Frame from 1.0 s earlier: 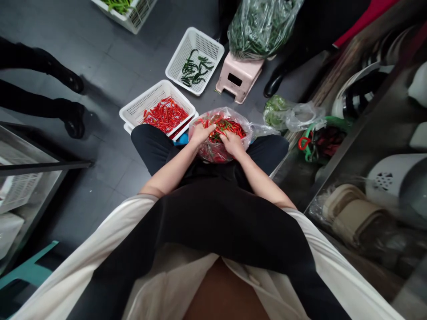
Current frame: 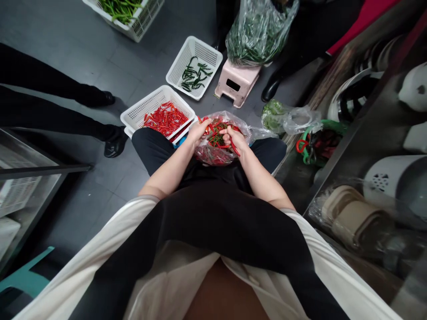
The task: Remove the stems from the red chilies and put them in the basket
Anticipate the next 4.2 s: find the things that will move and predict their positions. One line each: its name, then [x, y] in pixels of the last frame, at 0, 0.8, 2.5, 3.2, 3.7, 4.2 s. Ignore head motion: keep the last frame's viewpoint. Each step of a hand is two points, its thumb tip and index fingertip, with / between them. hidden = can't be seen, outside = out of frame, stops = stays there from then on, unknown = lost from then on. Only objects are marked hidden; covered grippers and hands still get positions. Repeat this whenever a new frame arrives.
handful of red chilies: [212, 136] [212, 135] hidden [152, 115] hidden hidden
handful of red chilies: hidden hidden hidden hidden [234, 135] [222, 135]
right hand: [226, 121]/[223, 133] [219, 134]/[223, 138] [221, 136]/[223, 142] [227, 148]/[233, 131] [228, 139]/[229, 138] [223, 130]/[227, 128]

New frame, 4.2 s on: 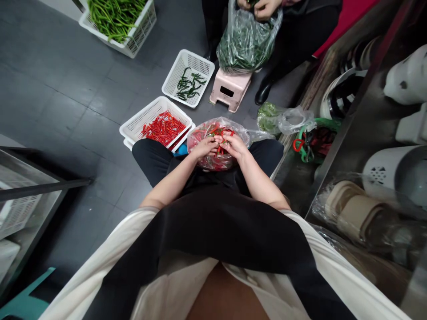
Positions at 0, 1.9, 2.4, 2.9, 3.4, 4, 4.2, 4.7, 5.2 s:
handful of red chilies: [220, 140] [213, 139] [211, 141] [208, 138] [208, 134] [201, 143] [201, 144] [209, 138] [211, 140]
left hand: [221, 144]/[220, 142] [223, 141]/[221, 141] [214, 134]/[211, 139] [212, 132]/[210, 136] [215, 133]/[211, 135] [207, 142]/[204, 138] [208, 143]/[206, 140] [219, 135]/[215, 139] [216, 133]/[212, 137]
right hand: [220, 136]/[224, 134] [215, 143]/[215, 135] [210, 144]/[213, 143] [213, 142]/[213, 143] [219, 145]/[220, 148] [218, 148]/[218, 146] [221, 144]/[223, 145] [218, 131]/[219, 135] [217, 133]/[220, 140]

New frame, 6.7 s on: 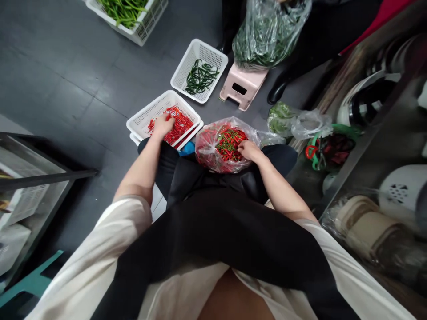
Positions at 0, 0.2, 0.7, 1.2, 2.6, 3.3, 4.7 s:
handful of red chilies: hidden hidden [239, 141] [237, 147] [232, 147] [238, 152] [229, 164]
right hand: [238, 149]/[236, 149] [240, 144]/[238, 138] [236, 144]/[236, 142] [234, 144]/[236, 145] [229, 146]/[231, 147] [232, 143]/[233, 146] [223, 163]/[227, 167]

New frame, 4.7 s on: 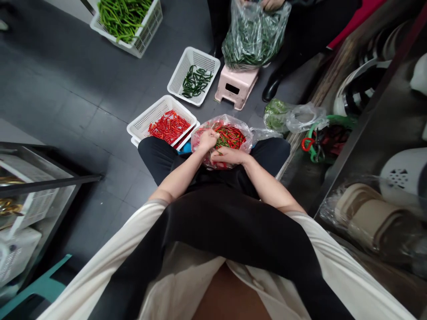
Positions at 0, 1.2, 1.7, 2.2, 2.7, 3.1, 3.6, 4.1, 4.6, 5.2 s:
handful of red chilies: [219, 157] [229, 139] [222, 142] [180, 121] hidden hidden hidden hidden hidden hidden
left hand: [220, 137]/[216, 139] [226, 141]/[221, 145] [219, 147]/[216, 149] [215, 159]/[216, 155] [216, 168]/[211, 165] [216, 147]/[214, 145] [220, 128]/[219, 134] [219, 158]/[216, 149] [218, 157]/[219, 151] [218, 143]/[215, 143]
right hand: [213, 156]/[218, 160] [227, 131]/[228, 137] [221, 145]/[224, 142] [175, 112]/[180, 110] [222, 154]/[224, 148] [224, 147]/[225, 148] [221, 135]/[219, 138] [227, 168]/[227, 169] [228, 155]/[230, 157] [226, 142]/[228, 144]

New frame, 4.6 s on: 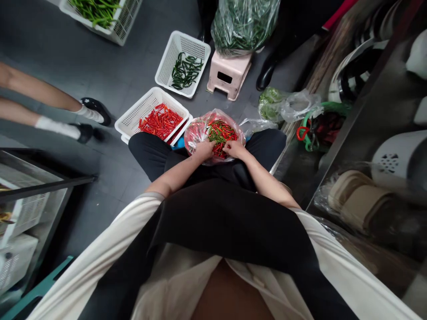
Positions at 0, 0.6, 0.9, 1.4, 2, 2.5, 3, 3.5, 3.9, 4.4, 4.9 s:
handful of red chilies: hidden [224, 138] [226, 132] [229, 127] [227, 130] [222, 134] [220, 125] [220, 137] [225, 134] [216, 139] [217, 141]
left hand: [213, 152]/[213, 146] [212, 137]/[209, 137] [214, 137]/[209, 137] [214, 137]/[210, 137] [216, 136]/[215, 136] [220, 137]/[216, 140] [217, 133]/[216, 136] [210, 130]/[209, 133] [213, 130]/[211, 134] [212, 125]/[213, 131] [209, 124]/[208, 128]
right hand: [223, 149]/[224, 151] [220, 136]/[222, 138] [223, 124]/[224, 130] [220, 127]/[221, 130] [222, 125]/[226, 127] [219, 124]/[224, 128] unknown

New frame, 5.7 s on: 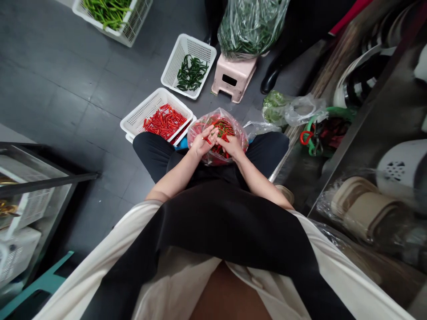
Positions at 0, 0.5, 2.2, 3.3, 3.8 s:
handful of red chilies: [214, 137] [213, 138] [141, 117] hidden hidden
left hand: [210, 130]/[213, 124] [211, 127]/[215, 130] [137, 115]/[134, 116] [214, 171]/[212, 172] [212, 162]/[216, 163]
right hand: [217, 138]/[220, 146] [209, 140]/[212, 142] [138, 103]/[144, 107] [219, 158]/[213, 155] [224, 147]/[222, 143]

